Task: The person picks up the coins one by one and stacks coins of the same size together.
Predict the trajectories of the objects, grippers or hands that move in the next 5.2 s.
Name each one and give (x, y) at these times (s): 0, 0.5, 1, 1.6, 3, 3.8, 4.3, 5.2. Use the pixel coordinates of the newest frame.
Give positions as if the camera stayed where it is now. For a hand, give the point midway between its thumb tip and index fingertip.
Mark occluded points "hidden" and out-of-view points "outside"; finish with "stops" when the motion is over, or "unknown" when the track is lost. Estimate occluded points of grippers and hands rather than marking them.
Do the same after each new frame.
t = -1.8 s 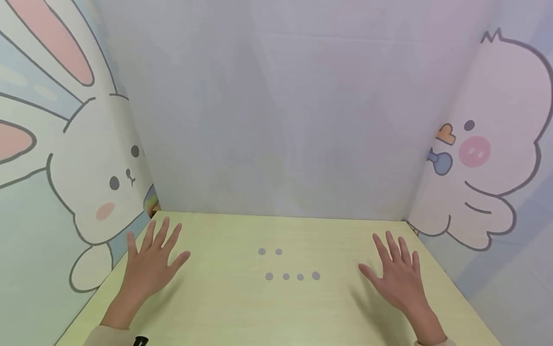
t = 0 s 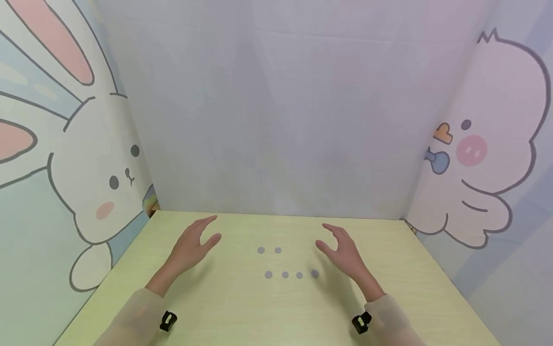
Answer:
large silver coin: (261, 250) (261, 250) (261, 250) (261, 250) (261, 250) (261, 250) (260, 251) (253, 258)
left hand: (215, 228) (225, 229) (231, 234) (240, 241) (255, 253) (257, 254) (256, 256) (250, 261)
right hand: (322, 236) (307, 235) (294, 237) (282, 244) (266, 254) (264, 254) (262, 256) (255, 262)

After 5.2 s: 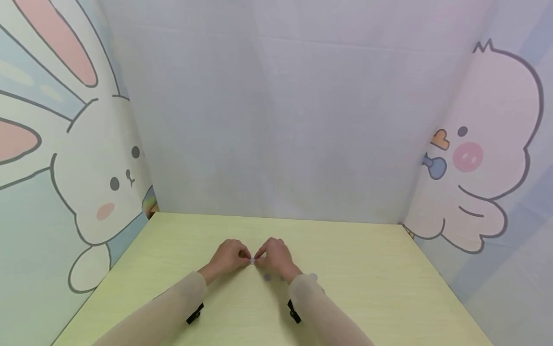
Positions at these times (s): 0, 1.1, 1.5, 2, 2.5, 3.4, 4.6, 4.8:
large silver coin: (252, 260) (244, 271) (241, 276) (237, 282) (233, 288) (227, 293) (218, 297) (219, 297)
left hand: (249, 263) (240, 275) (238, 280) (233, 286) (230, 293) (223, 299) (214, 301) (213, 302)
right hand: (254, 264) (245, 275) (242, 280) (238, 287) (234, 293) (227, 299) (218, 302) (218, 302)

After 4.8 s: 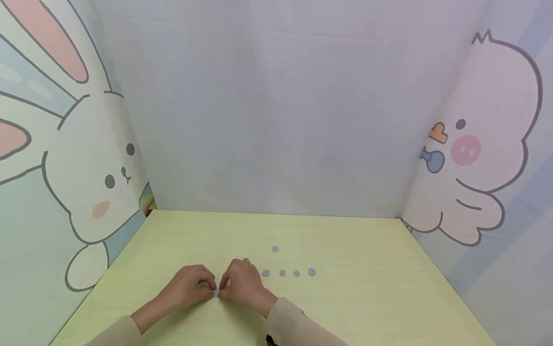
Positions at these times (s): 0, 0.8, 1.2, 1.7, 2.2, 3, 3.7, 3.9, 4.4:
right hand: (216, 299) (216, 299) (219, 296) (233, 279) (276, 261) (315, 265) (316, 273) (315, 275) (314, 277)

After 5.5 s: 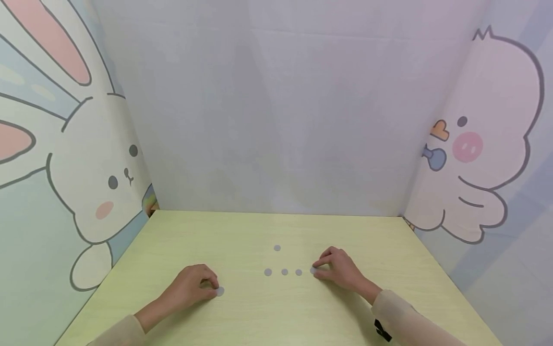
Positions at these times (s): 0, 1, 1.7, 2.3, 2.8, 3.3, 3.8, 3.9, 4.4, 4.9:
large silver coin: (314, 271) (313, 271) (314, 270) (309, 268) (298, 269) (282, 269) (264, 269) (260, 269) (249, 274) (235, 280)
right hand: (316, 275) (314, 275) (315, 275) (310, 273) (299, 274) (282, 273) (262, 274) (259, 274) (247, 278) (234, 285)

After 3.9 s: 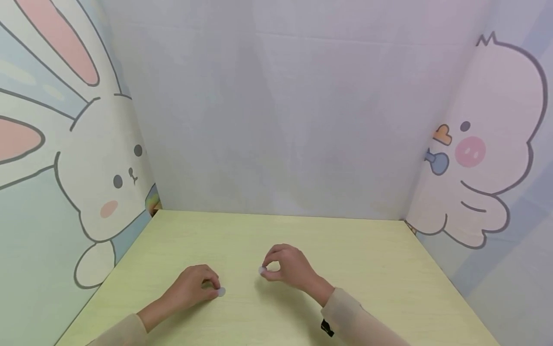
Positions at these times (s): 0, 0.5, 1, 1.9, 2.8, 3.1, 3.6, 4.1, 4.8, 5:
large silver coin: (262, 270) (251, 275) (237, 281) (224, 289) (222, 291) stops
right hand: (261, 275) (249, 279) (235, 285) (223, 294) stops

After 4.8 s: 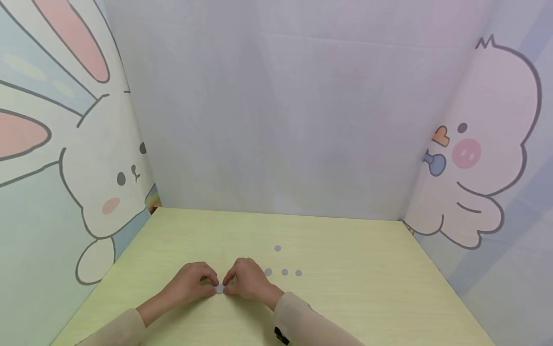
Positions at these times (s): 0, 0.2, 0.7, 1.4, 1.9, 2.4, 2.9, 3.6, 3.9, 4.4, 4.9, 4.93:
right hand: (221, 294) (221, 292) (220, 291) (220, 291) (221, 294) (220, 294) (220, 294) (220, 295) (222, 294) (238, 279) (261, 267) (262, 267)

